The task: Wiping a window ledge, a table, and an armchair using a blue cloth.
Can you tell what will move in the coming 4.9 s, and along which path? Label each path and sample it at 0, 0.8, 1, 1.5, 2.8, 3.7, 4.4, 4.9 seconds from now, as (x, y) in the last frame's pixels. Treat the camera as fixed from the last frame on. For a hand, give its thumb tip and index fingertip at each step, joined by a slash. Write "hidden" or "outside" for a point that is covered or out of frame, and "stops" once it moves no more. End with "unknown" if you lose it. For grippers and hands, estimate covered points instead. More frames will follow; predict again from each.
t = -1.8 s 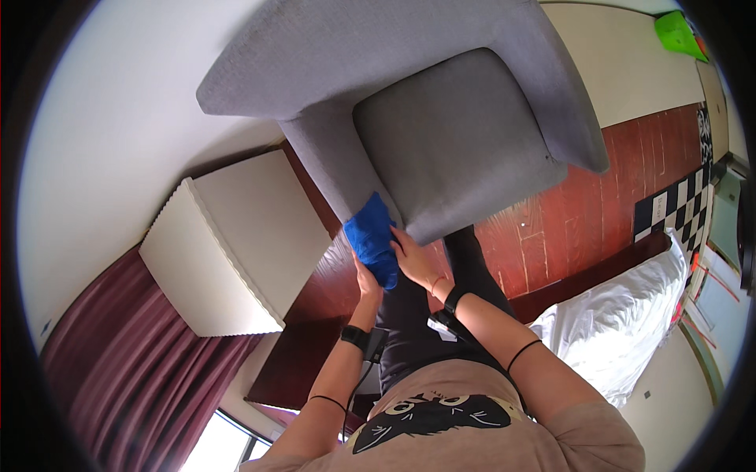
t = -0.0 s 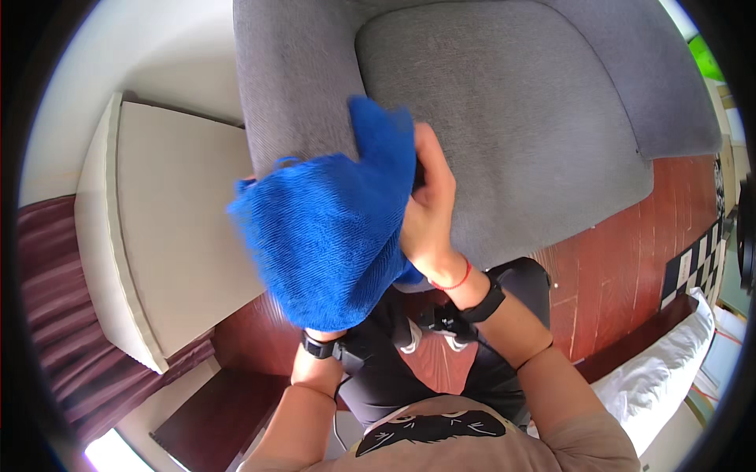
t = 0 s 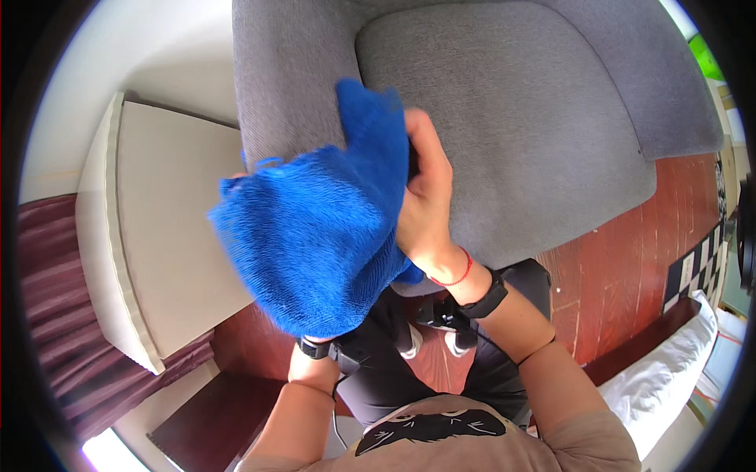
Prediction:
blue cloth: (321, 230) (382, 278) (412, 281) (437, 230) (344, 231) (370, 273) (376, 233) (384, 245)
left hand: (342, 279)/(341, 262) (380, 279)/(383, 264) (374, 292)/(370, 283) (357, 263)/(306, 232) (267, 232)/(266, 209) (328, 285)/(320, 278) (362, 250)/(379, 216) (367, 259)/(365, 215)
right hand: (373, 157)/(382, 142) (409, 302)/(412, 297) (453, 291)/(467, 279) (480, 187)/(503, 153) (320, 264)/(314, 219) (415, 265)/(417, 261) (391, 232)/(387, 228) (393, 235)/(390, 223)

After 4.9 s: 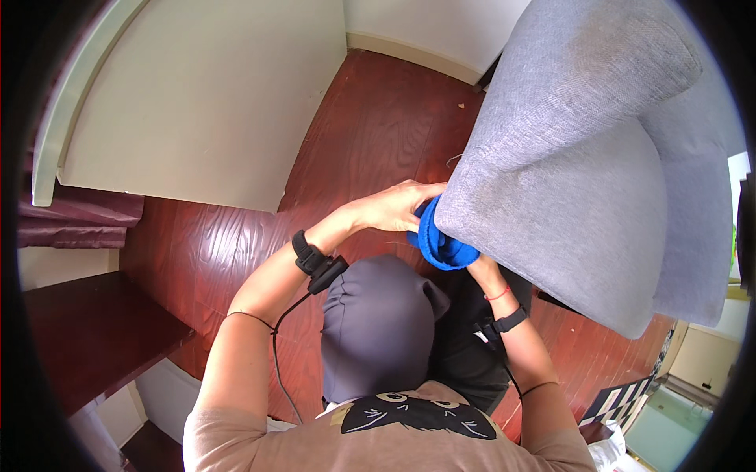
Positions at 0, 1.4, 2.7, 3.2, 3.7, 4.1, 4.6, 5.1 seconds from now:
blue cloth: (442, 240) (408, 231) (556, 226) (578, 253) (590, 243) stops
left hand: (444, 241)/(462, 195) (402, 227)/(408, 214) (509, 280)/(551, 207) (537, 297)/(594, 270) (556, 238)/(582, 192) (549, 254)/(576, 199) (543, 252)/(568, 197) (543, 256)/(573, 202)
right hand: (449, 236)/(451, 222) (425, 232)/(423, 214) (552, 239)/(585, 205) (611, 270)/(620, 261) (529, 388)/(542, 390) (496, 369)/(521, 344) (515, 402)/(516, 395) (501, 392)/(515, 390)

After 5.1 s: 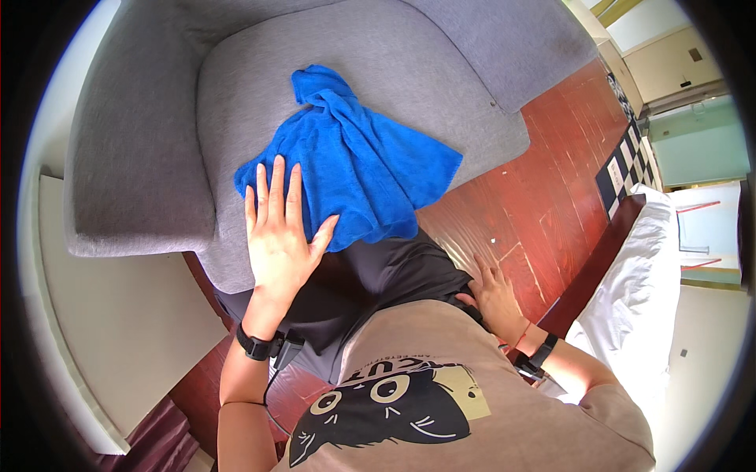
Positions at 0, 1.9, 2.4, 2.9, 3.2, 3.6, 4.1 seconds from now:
blue cloth: (347, 165) (352, 164) (349, 168) (338, 171) (334, 183) (330, 192) (327, 183)
gray fabric armchair: (325, 77) (325, 77) (325, 77) (325, 77) (325, 77) (325, 77) (312, 56)
small black remote-like device: hidden (475, 321) (478, 300) (555, 30) (546, 18) (534, 1) (534, 1)
left hand: (326, 215)/(293, 167) (338, 215)/(303, 166) (335, 218)/(300, 170) (310, 222)/(288, 180) (298, 231)/(285, 189) (294, 235)/(287, 193) (226, 229)/(237, 229)
right hand: (463, 295)/(474, 283) (462, 312)/(485, 300) (494, 303)/(511, 302) (544, 45)/(549, 55) (518, 29)/(527, 36) (537, 52)/(538, 40) (519, 70)/(541, 62)

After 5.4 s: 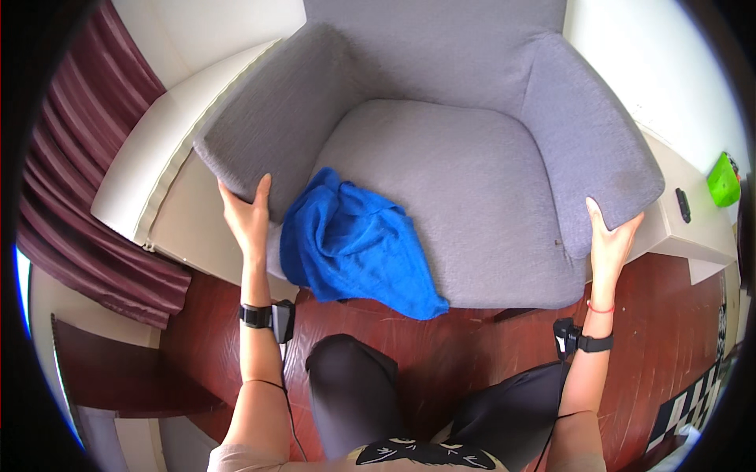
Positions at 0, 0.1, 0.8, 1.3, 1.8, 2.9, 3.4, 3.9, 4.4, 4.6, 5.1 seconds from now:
blue cloth: (357, 248) (357, 248) (392, 260) (461, 260) (427, 252) (493, 254) (504, 277) (501, 319) (511, 314) (492, 315) (508, 313)
left hand: (264, 175)/(230, 168) (254, 182)/(213, 178) (325, 243)/(326, 234) (374, 182)/(379, 147) (399, 242)/(394, 206) (532, 275)/(537, 237) (534, 307)/(563, 285) (493, 334)/(506, 323) (515, 312)/(518, 297) (499, 320)/(499, 309) (515, 311)/(520, 298)
right hand: (591, 200)/(632, 195) (604, 198)/(658, 193) (471, 205)/(468, 216) (570, 267)/(571, 278) (443, 237)/(450, 220) (571, 274)/(581, 273) (574, 293)/(573, 291) (532, 308)/(533, 304) (549, 303)/(539, 288) (518, 306)/(508, 298) (539, 301)/(530, 288)

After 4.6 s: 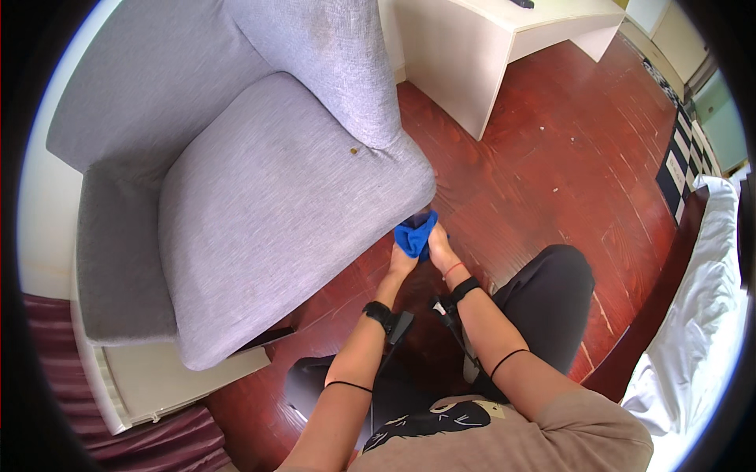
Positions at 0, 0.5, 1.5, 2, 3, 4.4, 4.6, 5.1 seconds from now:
blue cloth: (415, 234) (420, 223) (435, 195) (318, 89) (351, 52) (356, 159) (366, 133) (365, 125)
left hand: (422, 234)/(415, 224) (422, 217)/(417, 202) (426, 229)/(439, 229) (377, 78)/(322, 43) (396, 161)/(357, 105) (359, 212)/(300, 213) (391, 167)/(321, 177) (387, 124)/(337, 122)
right hand: (425, 209)/(412, 209) (434, 191)/(418, 186) (455, 166)/(447, 167) outside (361, 71)/(406, 51) (408, 221)/(391, 174) (388, 167)/(366, 146) (364, 113)/(344, 105)

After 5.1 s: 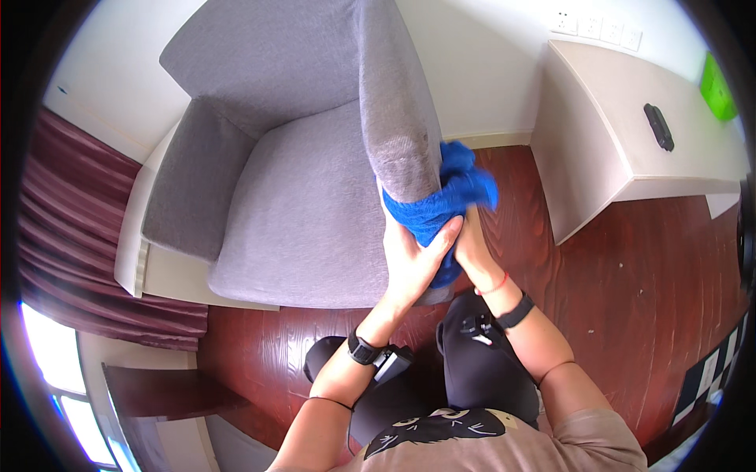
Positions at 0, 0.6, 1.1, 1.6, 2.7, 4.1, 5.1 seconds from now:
blue cloth: (439, 206) (368, 292) (332, 272) (355, 265) (360, 276) (320, 188) (300, 207)
left hand: (453, 221)/(418, 190) (369, 302)/(342, 265) (342, 277)/(316, 248) (349, 265)/(331, 235) (358, 270)/(333, 238) (295, 167)/(285, 150) (279, 219)/(278, 207)
right hand: (443, 195)/(436, 172) (384, 312)/(390, 284) (361, 301)/(365, 262) (365, 285)/(361, 256) (405, 287)/(401, 249) (323, 141)/(336, 120) (322, 207)/(322, 181)

